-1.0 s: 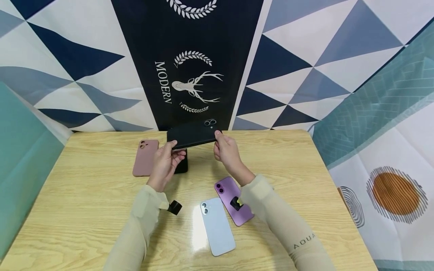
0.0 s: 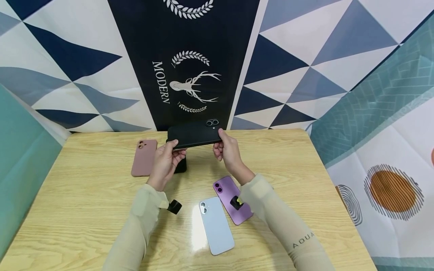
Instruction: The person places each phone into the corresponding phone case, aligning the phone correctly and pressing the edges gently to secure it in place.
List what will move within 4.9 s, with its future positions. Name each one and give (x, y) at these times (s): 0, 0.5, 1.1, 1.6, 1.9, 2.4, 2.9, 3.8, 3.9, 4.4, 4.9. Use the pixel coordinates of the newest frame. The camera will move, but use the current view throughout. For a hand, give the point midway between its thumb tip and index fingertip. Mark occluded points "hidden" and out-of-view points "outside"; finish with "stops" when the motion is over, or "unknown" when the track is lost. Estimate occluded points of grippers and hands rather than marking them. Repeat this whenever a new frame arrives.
phone in black case: (195, 134) (198, 134) (204, 132) (208, 132) (211, 132) (211, 131) (208, 131) (204, 128) (204, 128) (203, 129) (203, 132)
left hand: (186, 141) (188, 140) (193, 140) (193, 143) (197, 144) (196, 144) (196, 145) (197, 146) (198, 146) (201, 149) (206, 154)
right hand: (226, 138) (213, 143) (208, 146) (213, 145) (204, 148) (207, 149) (203, 150) (213, 133) (216, 131) (220, 128) (222, 130)

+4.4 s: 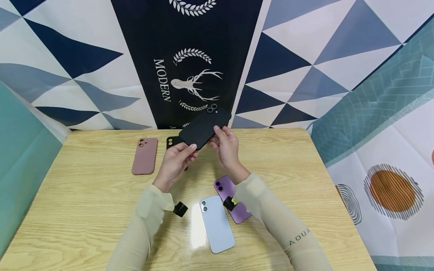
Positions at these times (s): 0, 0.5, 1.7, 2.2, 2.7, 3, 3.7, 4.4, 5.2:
phone in black case: (205, 127) (205, 130) (210, 139) (221, 141) (231, 146) (233, 147) (236, 147) (234, 150) (233, 150)
left hand: (202, 148) (207, 152) (219, 164) (197, 160) (167, 154) (161, 151) (151, 152) (147, 153) (144, 154)
right hand: (221, 126) (223, 129) (226, 134) (236, 137) (247, 139) (249, 141) (249, 141) (247, 145) (244, 146)

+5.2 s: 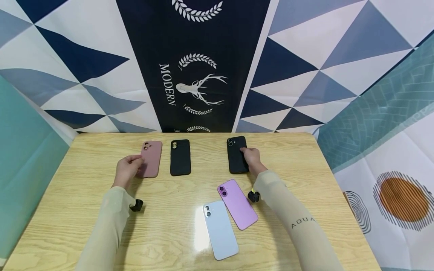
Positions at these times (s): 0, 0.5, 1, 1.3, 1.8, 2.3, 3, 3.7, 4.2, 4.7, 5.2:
right hand: (248, 150) (250, 149) (249, 150) (251, 150) (253, 153) (254, 160) (242, 183) (238, 191) stops

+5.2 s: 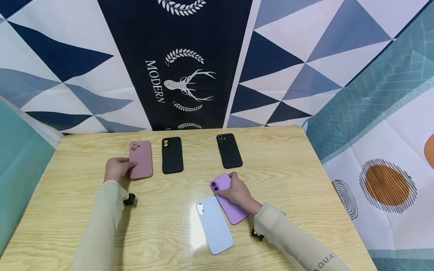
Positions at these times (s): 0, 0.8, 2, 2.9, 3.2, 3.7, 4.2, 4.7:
pink phone case: (140, 160) (139, 160) (157, 155) (169, 156) (175, 156) (182, 156) (188, 158) (190, 158)
purple phone: (230, 198) (230, 190) (227, 179) (224, 174) (222, 172) (219, 170) (218, 168) (217, 166)
left hand: (141, 162) (136, 163) (154, 157) (166, 158) (173, 157) (179, 158) (186, 159) (188, 159)
right hand: (229, 185) (229, 177) (233, 163) (230, 158) (227, 157) (225, 154) stops

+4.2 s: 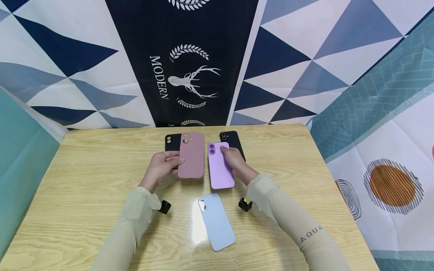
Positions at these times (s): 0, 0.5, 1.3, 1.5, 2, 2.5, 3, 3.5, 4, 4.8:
pink phone case: (191, 155) (193, 155) (198, 156) (199, 157) (204, 157) (206, 158) (208, 158) (209, 158) stops
purple phone: (221, 166) (220, 164) (219, 163) (219, 162) (221, 164) (223, 165) (223, 167) (224, 169) (225, 171) (225, 174)
left hand: (189, 156) (191, 156) (196, 158) (197, 158) (201, 158) (204, 159) (206, 160) (207, 161) (209, 161) (211, 161)
right hand: (227, 150) (227, 149) (224, 145) (224, 144) (225, 142) (226, 142) (224, 141) stops

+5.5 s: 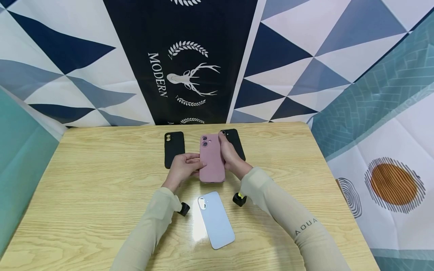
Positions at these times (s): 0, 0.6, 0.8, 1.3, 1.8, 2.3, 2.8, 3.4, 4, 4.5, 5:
pink phone case: (212, 158) (212, 159) (212, 159) (213, 161) (214, 169) (214, 173) (212, 168) (197, 148) (188, 139) stops
left hand: (211, 160) (211, 160) (211, 160) (212, 161) (206, 152) (206, 158) (201, 156) (184, 144) (175, 141) stops
right hand: (224, 136) (216, 142) (215, 144) (215, 146) (211, 156) (209, 161) (215, 154) (222, 148) (216, 152) (217, 144) (220, 145)

